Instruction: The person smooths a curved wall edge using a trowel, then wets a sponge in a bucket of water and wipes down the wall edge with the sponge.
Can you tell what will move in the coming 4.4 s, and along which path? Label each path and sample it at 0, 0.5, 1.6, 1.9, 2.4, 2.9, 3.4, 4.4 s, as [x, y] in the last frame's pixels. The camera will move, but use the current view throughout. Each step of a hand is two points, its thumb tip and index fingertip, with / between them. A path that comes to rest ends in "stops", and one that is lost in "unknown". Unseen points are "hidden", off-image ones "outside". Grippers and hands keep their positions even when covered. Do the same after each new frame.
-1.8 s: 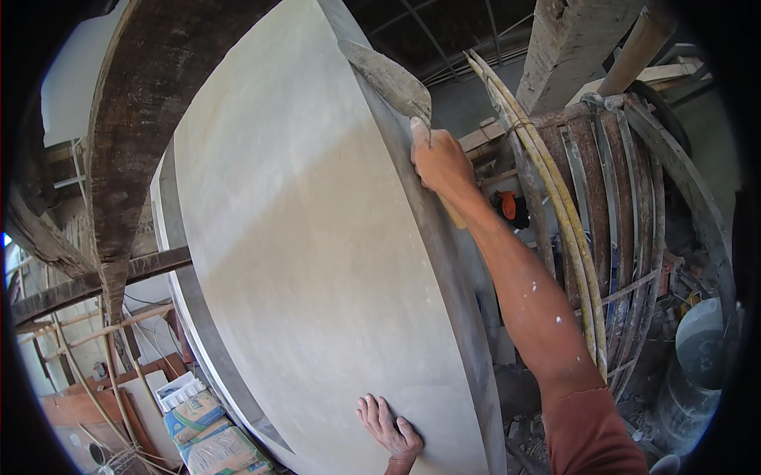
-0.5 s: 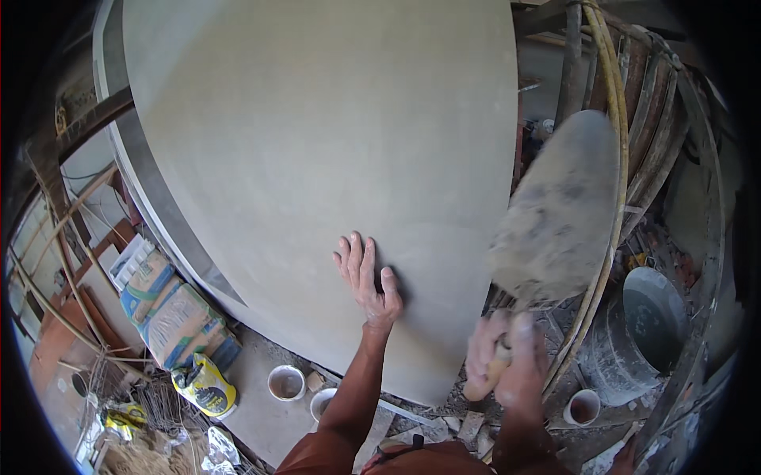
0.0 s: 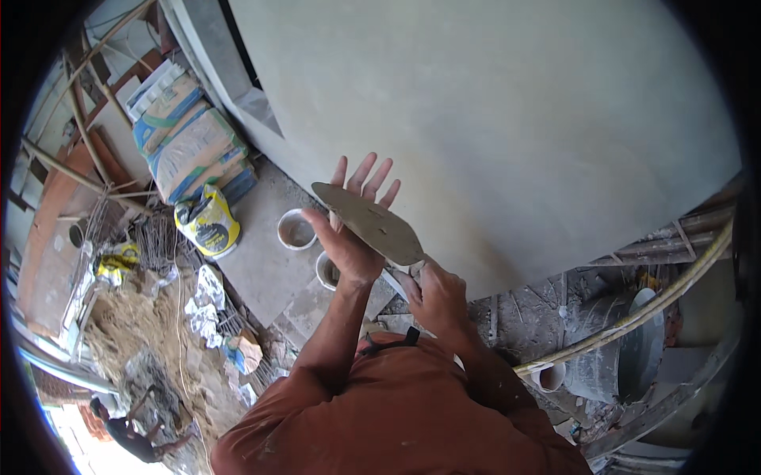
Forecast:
pointed trowel with wooden handle: [380, 234] [338, 269] [293, 272] [280, 285] [283, 293] [282, 283] [283, 282] [339, 233]
left hand: [301, 207]/[350, 154] [284, 240]/[299, 230] [257, 262]/[274, 261] [243, 279]/[261, 278] [253, 290]/[264, 281] [254, 277]/[271, 274] [257, 276]/[271, 273] [239, 313]/[236, 312]
right hand: [404, 274]/[419, 268] [360, 307]/[373, 292] [337, 296]/[347, 303] [327, 305]/[336, 308] [327, 314]/[336, 319] [324, 310]/[333, 310] [324, 309]/[332, 308] [351, 284]/[363, 274]

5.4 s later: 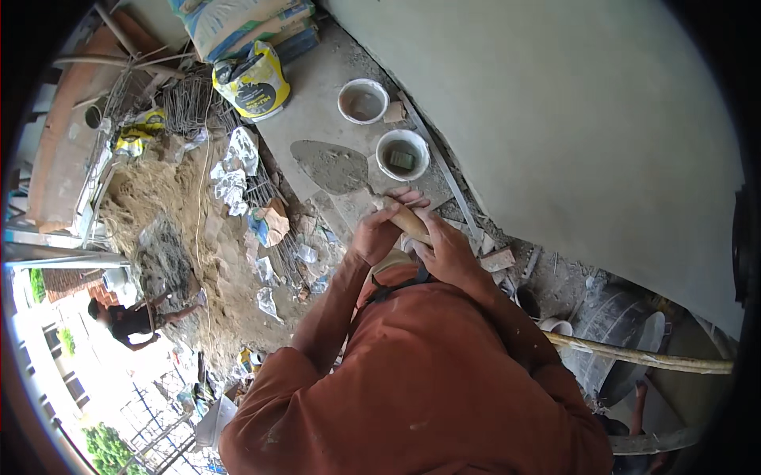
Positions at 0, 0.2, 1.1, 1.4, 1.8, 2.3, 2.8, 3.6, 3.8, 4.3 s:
pointed trowel with wooden handle: [345, 175] [342, 164] [398, 141] [478, 98] [582, 113] [599, 162] [635, 229] [644, 231] [662, 244] hidden
left hand: [392, 202]/[406, 185] [398, 202]/[408, 181] [453, 190]/[452, 162] [492, 180]/[502, 150] [606, 244]/[602, 212] [590, 258]/[596, 216] [615, 320]/[619, 269] [613, 308]/[609, 245] [634, 345]/[646, 287] unknown
right hand: [411, 241]/[417, 207] [416, 232]/[420, 200] [427, 197]/[447, 165] [488, 193]/[495, 170] [546, 217]/[580, 187] [561, 243]/[598, 228] [571, 266]/[607, 253] [584, 287]/[614, 259] [598, 299]/[630, 284] unknown

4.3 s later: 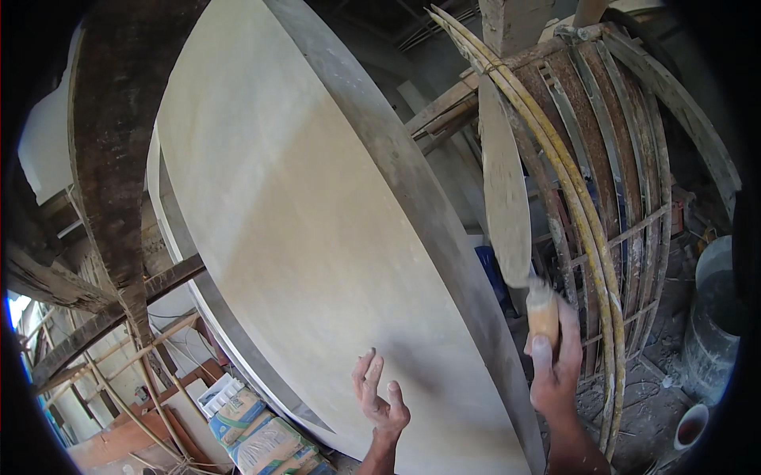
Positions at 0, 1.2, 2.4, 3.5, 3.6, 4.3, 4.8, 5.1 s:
pointed trowel with wooden handle: [510, 220] [444, 237] [457, 276] [421, 159] [422, 177] [375, 94] [360, 69] [351, 46]
left hand: [398, 379]/[384, 354] [410, 363]/[384, 344] [408, 367]/[381, 346] [413, 363]/[391, 342] [414, 363]/[392, 342] [418, 359]/[397, 340] [421, 359]/[400, 339] unknown
right hand: [539, 338]/[548, 298] [510, 272]/[518, 240] [521, 299]/[528, 265] [494, 209]/[496, 177] [491, 217]/[494, 185] [450, 133]/[450, 104] [437, 107]/[440, 80] [423, 77]/[427, 54]

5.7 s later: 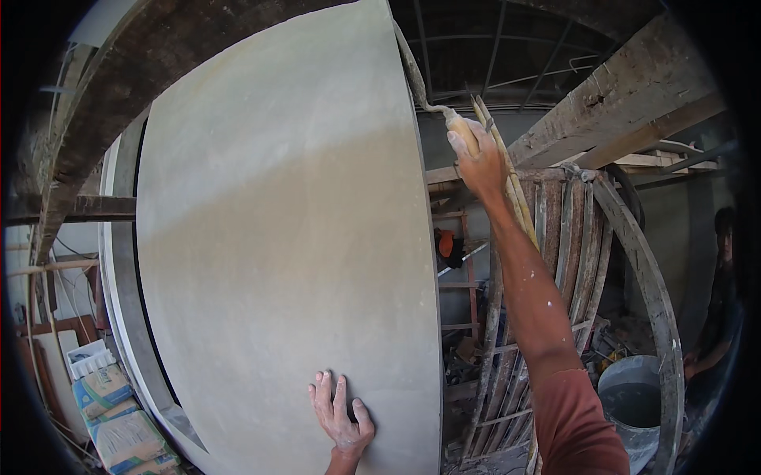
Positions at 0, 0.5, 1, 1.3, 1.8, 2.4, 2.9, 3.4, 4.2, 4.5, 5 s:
pointed trowel with wooden handle: [416, 78] [424, 91] [418, 150] [418, 115] [430, 171] [414, 112] [406, 77] [416, 82] [428, 116] [418, 125] [413, 85]
left hand: [355, 399]/[341, 375] [348, 401]/[334, 376] [343, 402]/[329, 377] [340, 404]/[327, 378] [336, 405]/[322, 378] [340, 404]/[326, 379] [349, 402]/[334, 379] [353, 402]/[338, 379] [347, 402]/[332, 378] [342, 403]/[328, 379] [341, 405]/[326, 378]
right hand: [454, 132]/[464, 116] [463, 149]/[474, 132] [462, 205]/[475, 182] [456, 170]/[469, 151] [471, 233]/[484, 209] [452, 175]/[462, 153] [452, 145]/[462, 125] [456, 134]/[466, 113] [467, 176]/[475, 154] [459, 186]/[469, 160] [456, 151]/[464, 131]

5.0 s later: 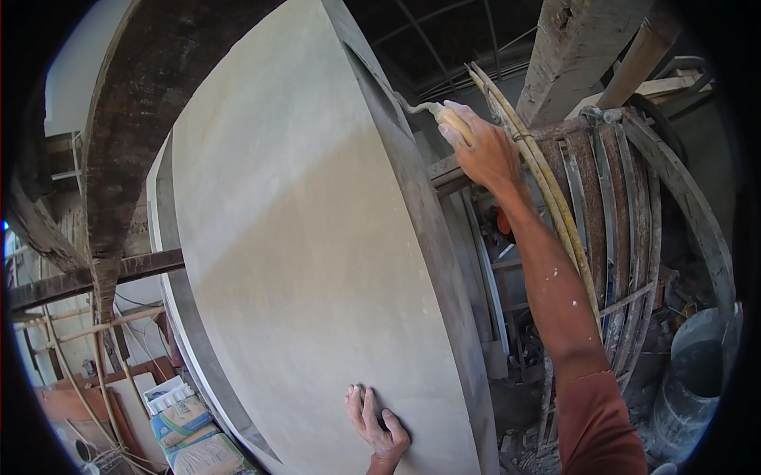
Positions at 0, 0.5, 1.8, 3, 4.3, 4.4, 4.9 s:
pointed trowel with wooden handle: [380, 78] [375, 66] [353, 36] [345, 23] [350, 12] [347, 11] [342, 7]
right hand: [449, 131]/[454, 106] [437, 119]/[444, 95] [402, 56]/[409, 42] [387, 41]/[393, 30] [380, 16]/[386, 17] [382, 19]/[390, 16] [371, 11]/[380, 4]

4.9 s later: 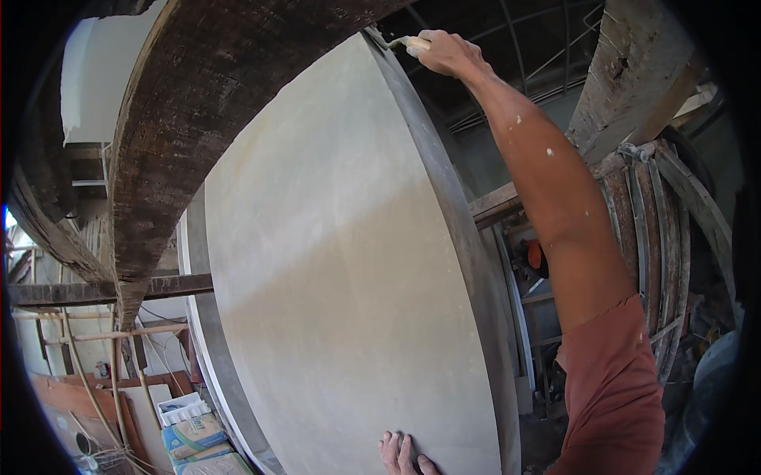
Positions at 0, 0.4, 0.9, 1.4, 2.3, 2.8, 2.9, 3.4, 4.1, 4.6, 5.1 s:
pointed trowel with wooden handle: [382, 42] [379, 43] [379, 43] [386, 31] [399, 51] [387, 47] [384, 45] [393, 61] [409, 89] [394, 59] [409, 92]
right hand: [412, 46]/[420, 39] [404, 42]/[415, 39] [412, 53]/[420, 45] [396, 25]/[413, 30] [443, 72]/[449, 62] [426, 64]/[433, 54] [425, 64]/[434, 54] [439, 84]/[443, 66] [463, 125]/[470, 106] [437, 90]/[443, 76] [462, 139]/[467, 120]

